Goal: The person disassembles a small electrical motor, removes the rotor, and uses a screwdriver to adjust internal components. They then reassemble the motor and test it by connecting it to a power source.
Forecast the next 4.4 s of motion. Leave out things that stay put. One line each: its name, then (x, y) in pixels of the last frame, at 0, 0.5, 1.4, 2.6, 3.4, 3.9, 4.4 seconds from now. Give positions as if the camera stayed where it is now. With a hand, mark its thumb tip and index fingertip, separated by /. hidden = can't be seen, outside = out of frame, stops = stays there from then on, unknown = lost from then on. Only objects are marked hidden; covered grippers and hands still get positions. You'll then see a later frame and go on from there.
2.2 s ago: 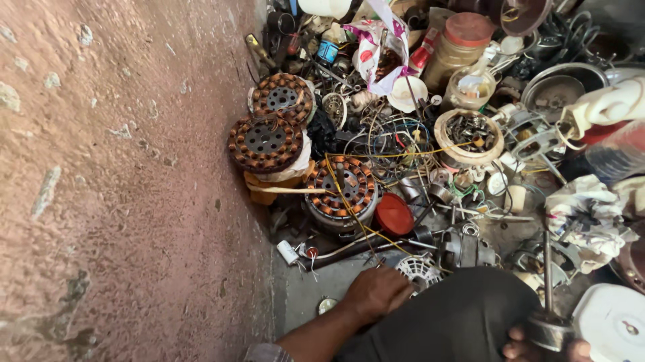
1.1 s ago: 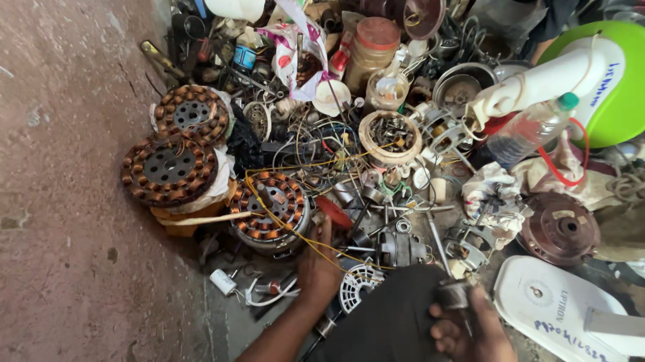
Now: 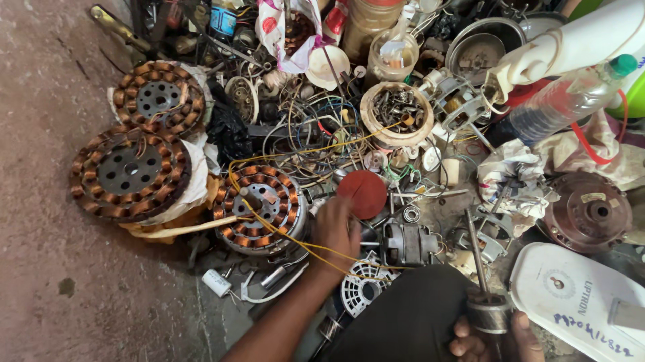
metal rotor with shaft: (488, 312) (486, 312) (472, 303) outside hidden hidden outside
left hand: (354, 226)/(346, 200) (347, 254)/(337, 230) (344, 238)/(338, 223) outside unknown
right hand: (528, 317)/(475, 295) (526, 315)/(476, 294) (509, 312)/(464, 294) outside unknown

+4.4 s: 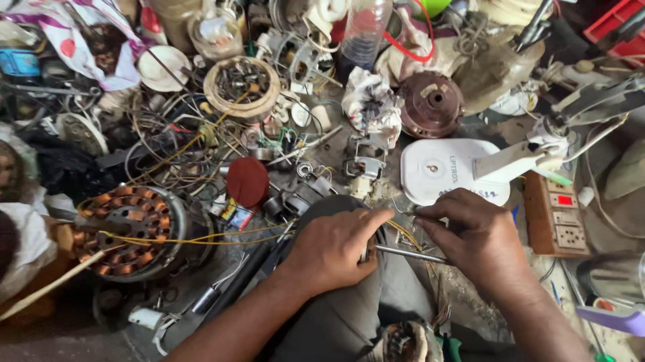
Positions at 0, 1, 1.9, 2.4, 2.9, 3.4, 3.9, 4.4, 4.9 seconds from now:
metal rotor with shaft: (371, 249) (370, 247) (371, 247) (374, 250) (373, 254) (373, 262) stops
small piece of sandpaper: (425, 214) (415, 239) hidden hidden hidden (381, 267) (394, 289) (381, 274) (392, 286)
left hand: (374, 259)/(389, 208) (372, 258)/(399, 207) (373, 259)/(400, 205) (371, 258)/(402, 210) (370, 260)/(404, 223) (371, 259)/(412, 230) (375, 249)/(379, 242) (373, 253)/(381, 244) (371, 240)/(388, 234)
right hand: (423, 226)/(421, 212) (424, 236)/(413, 234) (405, 270)/(404, 254) (409, 265)/(414, 251) (401, 272)/(405, 262) (394, 274)/(397, 264) (402, 286)/(403, 292) (396, 282)/(398, 273) (401, 282)/(401, 275)

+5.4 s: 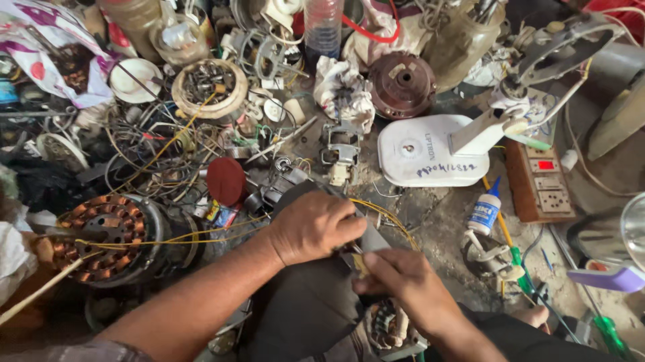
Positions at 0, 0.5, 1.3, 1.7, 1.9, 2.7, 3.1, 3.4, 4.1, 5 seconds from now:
small piece of sandpaper: (361, 264) (376, 274) (374, 280) (373, 284) (391, 292) (386, 276) (383, 268) (382, 272) (386, 276) (382, 273)
right hand: (379, 263)/(370, 275) (379, 277)/(382, 268) (390, 287)/(395, 278) (387, 283)/(382, 290) (397, 278)/(387, 299) (397, 281)/(399, 274) (384, 265)/(379, 278) (395, 279)/(390, 289) (394, 272)/(387, 282) (395, 270)/(383, 288)

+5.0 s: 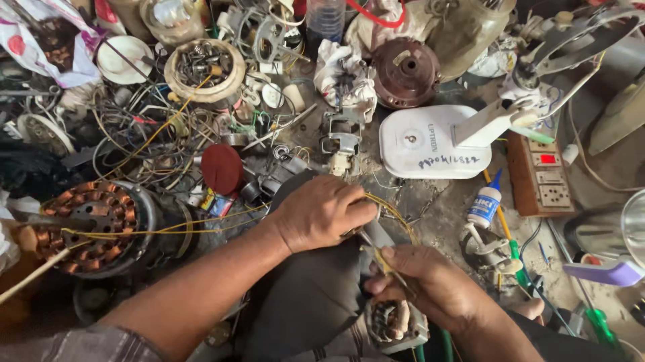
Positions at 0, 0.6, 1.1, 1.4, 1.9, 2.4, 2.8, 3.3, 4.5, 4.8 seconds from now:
metal rotor with shaft: (359, 230) (356, 236) (362, 226) (363, 233) (364, 230) (361, 231) (378, 218) (395, 231) (420, 174) (426, 178)
small piece of sandpaper: (383, 261) (393, 283) (403, 280) (410, 279) hidden hidden hidden hidden hidden hidden
left hand: (359, 220)/(366, 215) (360, 214)/(364, 210) (357, 215)/(363, 212) (362, 215)/(369, 210) (361, 220)/(370, 214) (353, 214)/(365, 209) (368, 208)/(378, 193) (385, 245)/(394, 211) (444, 183)/(426, 183) (447, 194)/(428, 185)
right hand: (397, 258)/(383, 277) (400, 280)/(399, 270) (399, 270)/(400, 262) (411, 266)/(400, 284) (394, 266)/(398, 266) (392, 263)/(397, 260) (462, 298)/(487, 251) (467, 263)/(476, 243) (553, 250)/(568, 239) (461, 187)/(510, 182)

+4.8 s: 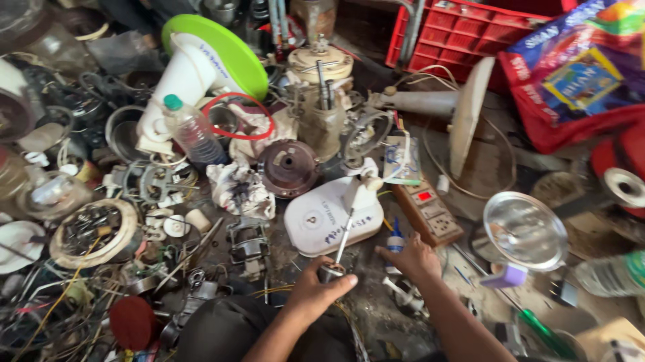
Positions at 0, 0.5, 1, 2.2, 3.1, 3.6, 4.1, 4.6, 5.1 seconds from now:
metal rotor with shaft: (332, 270) (338, 276) (338, 278) (338, 276) (339, 273) (336, 271) (351, 284) (395, 293) (411, 190)
small white bottle with blue nozzle: (395, 242) (408, 247) (385, 256) (377, 262) (414, 154) (406, 259) (390, 260) stops
left hand: (353, 279)/(338, 274) (356, 284)/(335, 273) (357, 289)/(335, 275) (356, 287)/(337, 274) (359, 284)/(338, 273) (354, 282)/(334, 270) (369, 301)/(348, 277) (372, 315)/(362, 254) (343, 108)/(348, 119)
right hand: (381, 252)/(419, 230) (414, 264)/(409, 232) (402, 256)/(391, 234) (402, 266)/(390, 241) (414, 178)/(426, 143) (398, 271)/(412, 252) (394, 297)/(404, 271) (391, 298)/(390, 273) (400, 208)/(426, 183)

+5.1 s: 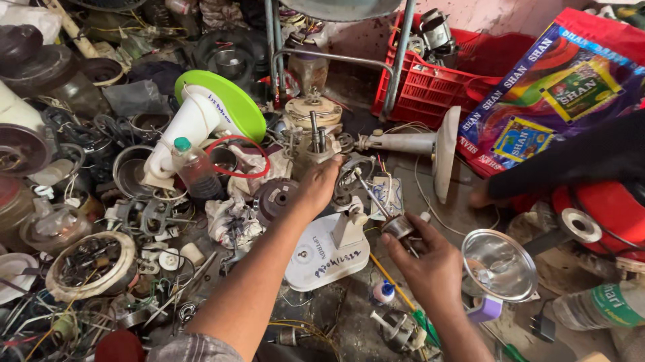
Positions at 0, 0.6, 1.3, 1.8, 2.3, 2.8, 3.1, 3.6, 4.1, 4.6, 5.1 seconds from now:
metal rotor with shaft: (397, 226) (384, 211) (372, 193) (365, 183) (374, 191) (416, 233) (447, 264) outside outside outside outside
left hand: (336, 158)/(341, 167) (336, 164)/(344, 173) (343, 167)/(352, 166) (353, 167)/(360, 170) (349, 164)/(355, 161) (359, 170)/(360, 147) (348, 165)/(349, 172) outside/(337, 353) outside outside outside
right hand: (388, 243)/(410, 220) (372, 224)/(393, 198) (379, 186)/(369, 198) (367, 176)/(362, 191) (362, 197)/(380, 178) (375, 192)/(368, 201) (444, 281)/(450, 262) outside outside outside outside

